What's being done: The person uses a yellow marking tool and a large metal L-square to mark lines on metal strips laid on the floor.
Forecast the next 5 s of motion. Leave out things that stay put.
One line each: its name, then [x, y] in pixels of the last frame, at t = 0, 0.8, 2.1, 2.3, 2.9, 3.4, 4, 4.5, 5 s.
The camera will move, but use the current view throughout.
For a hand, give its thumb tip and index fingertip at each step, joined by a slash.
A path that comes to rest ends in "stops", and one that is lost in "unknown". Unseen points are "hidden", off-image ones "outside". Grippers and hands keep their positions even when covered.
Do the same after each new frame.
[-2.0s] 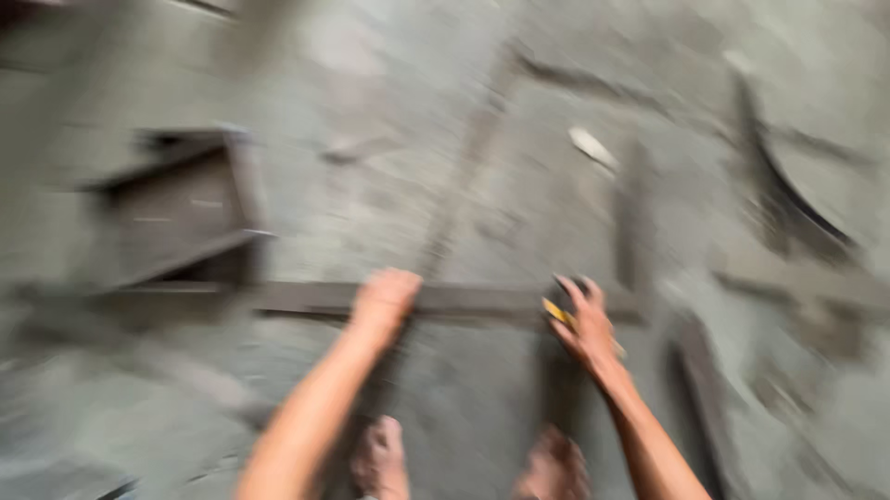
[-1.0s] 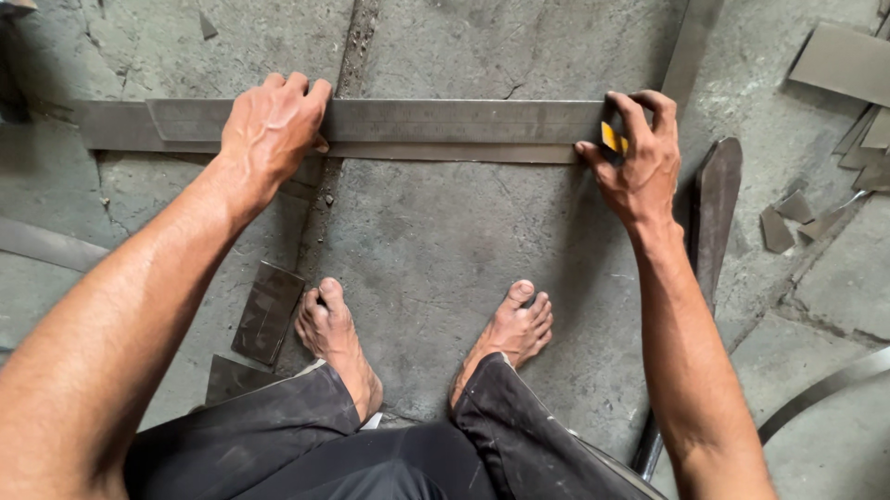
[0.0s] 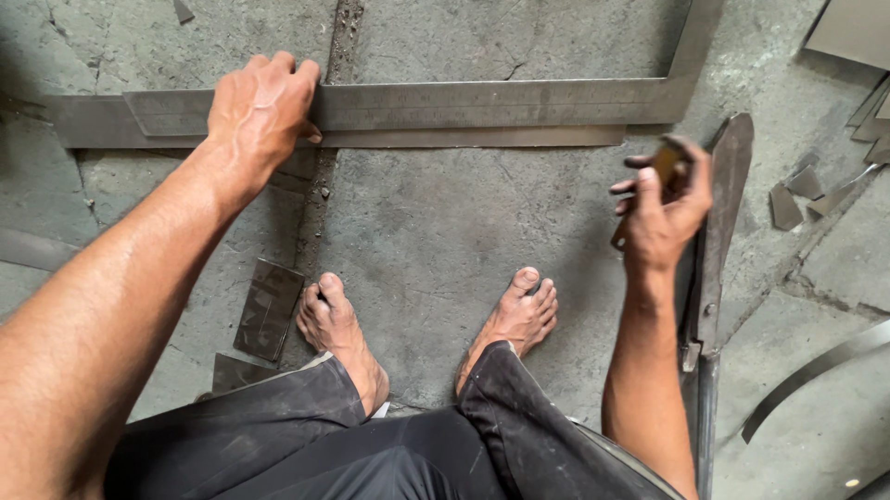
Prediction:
yellow marking tool: [663, 167] [532, 217] [498, 152] [446, 261] [541, 169] [473, 155] [460, 185] [462, 154] [454, 151]
left hand: [313, 128]/[301, 83] [302, 120]/[306, 99] [310, 134]/[305, 96] [300, 135]/[302, 101] [315, 142]/[314, 87] stops
right hand: [652, 166]/[666, 136] [517, 214]/[520, 189] [481, 180]/[497, 168] [446, 258]/[457, 236] [527, 165]/[542, 150] [464, 161]/[479, 138] [452, 189]/[467, 170] [453, 160]/[466, 136] [449, 189]/[460, 180]

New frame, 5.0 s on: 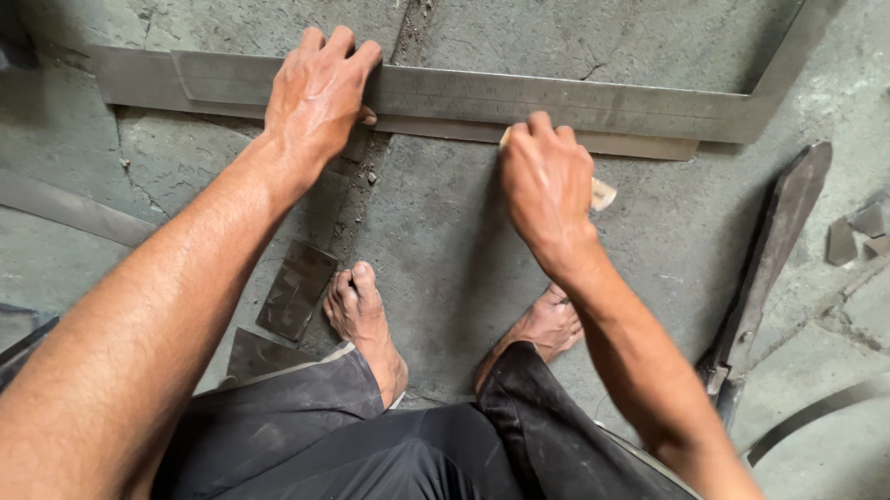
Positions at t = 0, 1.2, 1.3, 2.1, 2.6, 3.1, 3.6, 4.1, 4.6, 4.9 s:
yellow marking tool: [510, 140] [527, 274] [582, 282] [552, 197] [491, 193] [522, 177] [502, 145] [495, 131] [423, 232] [422, 224]
large metal L-square: [542, 100] [547, 110] [551, 113] [562, 102] [555, 97] [555, 100] [554, 97] [558, 97] [552, 103] [552, 106]
left hand: [367, 113]/[372, 59] [369, 114]/[373, 70] [369, 114]/[374, 74] [376, 117]/[384, 58] [376, 112]/[382, 56] [374, 112]/[382, 51] [377, 107]/[384, 43] [374, 112]/[385, 52] stops
right hand: [499, 180]/[513, 172] [509, 311]/[513, 302] [559, 322]/[568, 310] [539, 192]/[551, 176] [480, 190]/[492, 172] [507, 173]/[520, 157] [490, 146]/[513, 128] [485, 149]/[499, 147] [414, 239]/[427, 228] [410, 233]/[422, 216]

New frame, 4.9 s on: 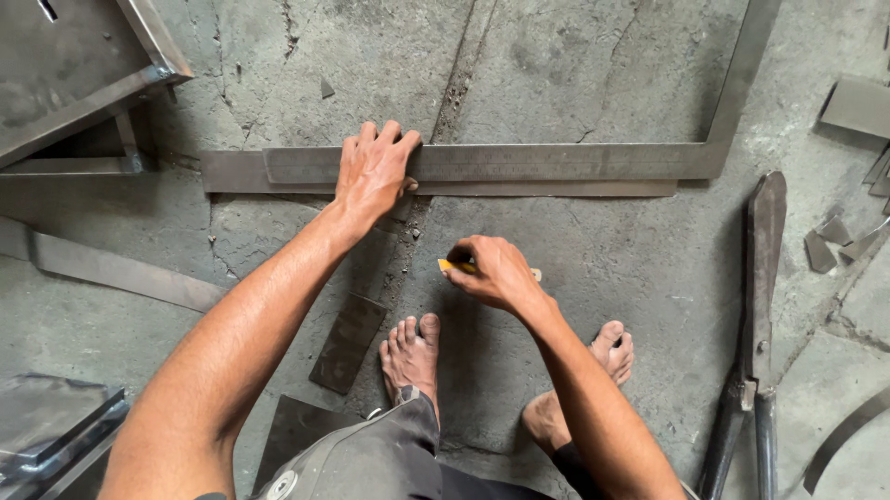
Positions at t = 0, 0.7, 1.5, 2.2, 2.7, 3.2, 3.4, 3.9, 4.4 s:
yellow marking tool: [458, 265] [483, 258] [531, 205] [489, 210] [478, 197] [474, 195] [470, 204] [456, 199] [515, 146]
right hand: [448, 272]/[456, 259] [473, 258]/[481, 248] [520, 200]/[532, 188] [479, 210]/[490, 194] [471, 202]/[485, 183] [465, 197]/[477, 179] [466, 215]/[474, 212] [452, 200]/[463, 180] [500, 172]/[514, 132]

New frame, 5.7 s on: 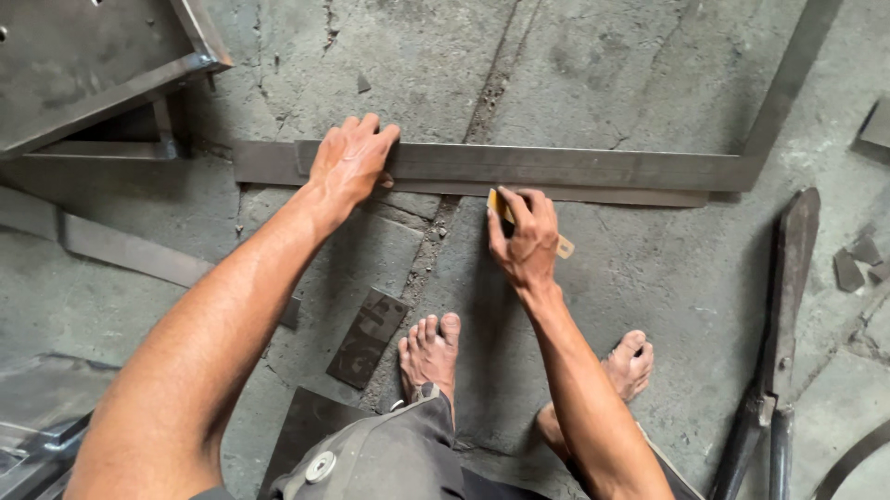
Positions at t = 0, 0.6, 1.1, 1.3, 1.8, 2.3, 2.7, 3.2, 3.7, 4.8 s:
yellow marking tool: [501, 207] [487, 196] [426, 284] [451, 275] [460, 267] [573, 208] [703, 213] [727, 153] [630, 125] [519, 180]
large metal L-square: [577, 168] [571, 165] [571, 171] [570, 170] [571, 167] [575, 167] [577, 164] [610, 124] stops
left hand: [387, 179]/[389, 140] [385, 176]/[389, 138] [382, 178]/[388, 143] [378, 173]/[392, 136] [383, 176]/[390, 138] [383, 173]/[389, 136] [386, 175]/[389, 135] [405, 178]/[403, 134] [416, 172]/[414, 131] [419, 170]/[417, 124]
right hand: [496, 212]/[506, 188] [482, 200]/[494, 183] [424, 290]/[436, 280] [447, 280]/[458, 270] [450, 271]/[463, 255] [563, 216]/[578, 195] [686, 210]/[707, 197] [706, 145]/[724, 142] [594, 152]/[631, 99] [515, 183]/[525, 160]

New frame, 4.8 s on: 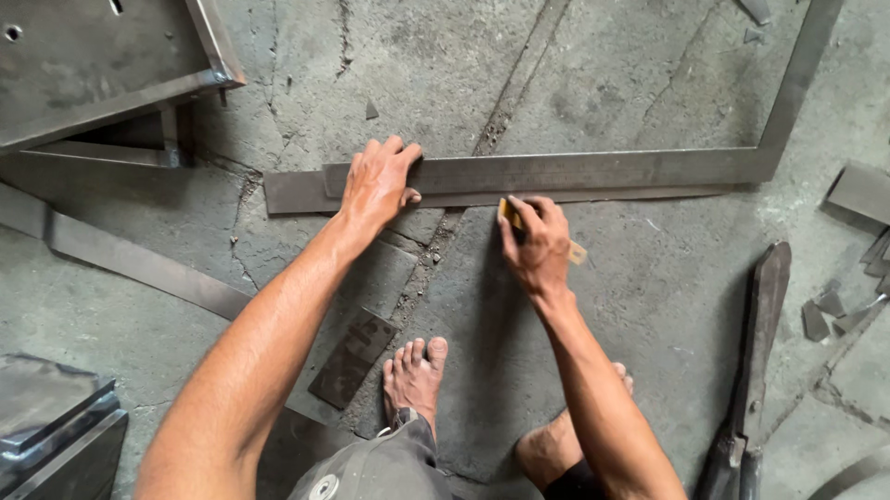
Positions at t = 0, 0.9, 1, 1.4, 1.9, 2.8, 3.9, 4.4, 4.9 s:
yellow marking tool: [510, 214] [493, 230] [502, 220] [487, 207] [477, 202] [473, 205] [569, 164] [568, 163] [465, 219]
large metal L-square: [598, 171] [592, 174] [595, 171] [595, 166] [594, 167] [591, 164] [578, 168] stops
left hand: [415, 196]/[417, 153] [411, 196]/[416, 153] [413, 194]/[416, 153] [417, 191]/[420, 151] [415, 193]/[417, 158] [417, 188]/[420, 154] [366, 198]/[359, 160] stops
right hand: [506, 217]/[518, 196] [483, 231]/[495, 223] [490, 222]/[503, 208] [478, 209]/[493, 191] [477, 213]/[486, 206] [463, 206]/[477, 190] [539, 185]/[562, 147] [560, 165]/[568, 134] [464, 224]/[462, 198]

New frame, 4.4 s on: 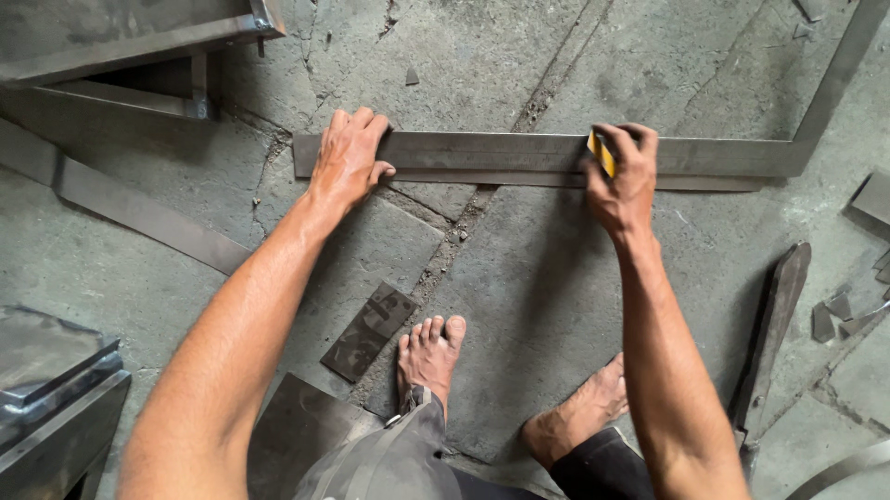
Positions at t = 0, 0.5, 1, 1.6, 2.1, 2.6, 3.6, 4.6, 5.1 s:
yellow marking tool: [601, 153] [493, 202] [465, 188] [438, 228] [421, 178] [414, 177] [427, 189] hidden hidden
large metal L-square: [619, 154] [614, 153] [611, 154] [607, 153] [598, 146] [602, 146] [613, 146] [403, 95] [414, 94]
left hand: [391, 172]/[384, 131] [387, 169]/[381, 130] [386, 168]/[382, 128] [386, 167]/[381, 126] [378, 158]/[374, 122] [376, 156]/[374, 122] [387, 155]/[382, 117] [372, 93]/[374, 81] [370, 105]/[371, 74]
right hand: [592, 155]/[604, 123] [491, 207]/[492, 180] [459, 194]/[471, 172] [439, 237]/[447, 232] [418, 187]/[429, 164] [410, 183]/[419, 161] [420, 193]/[430, 174] unknown

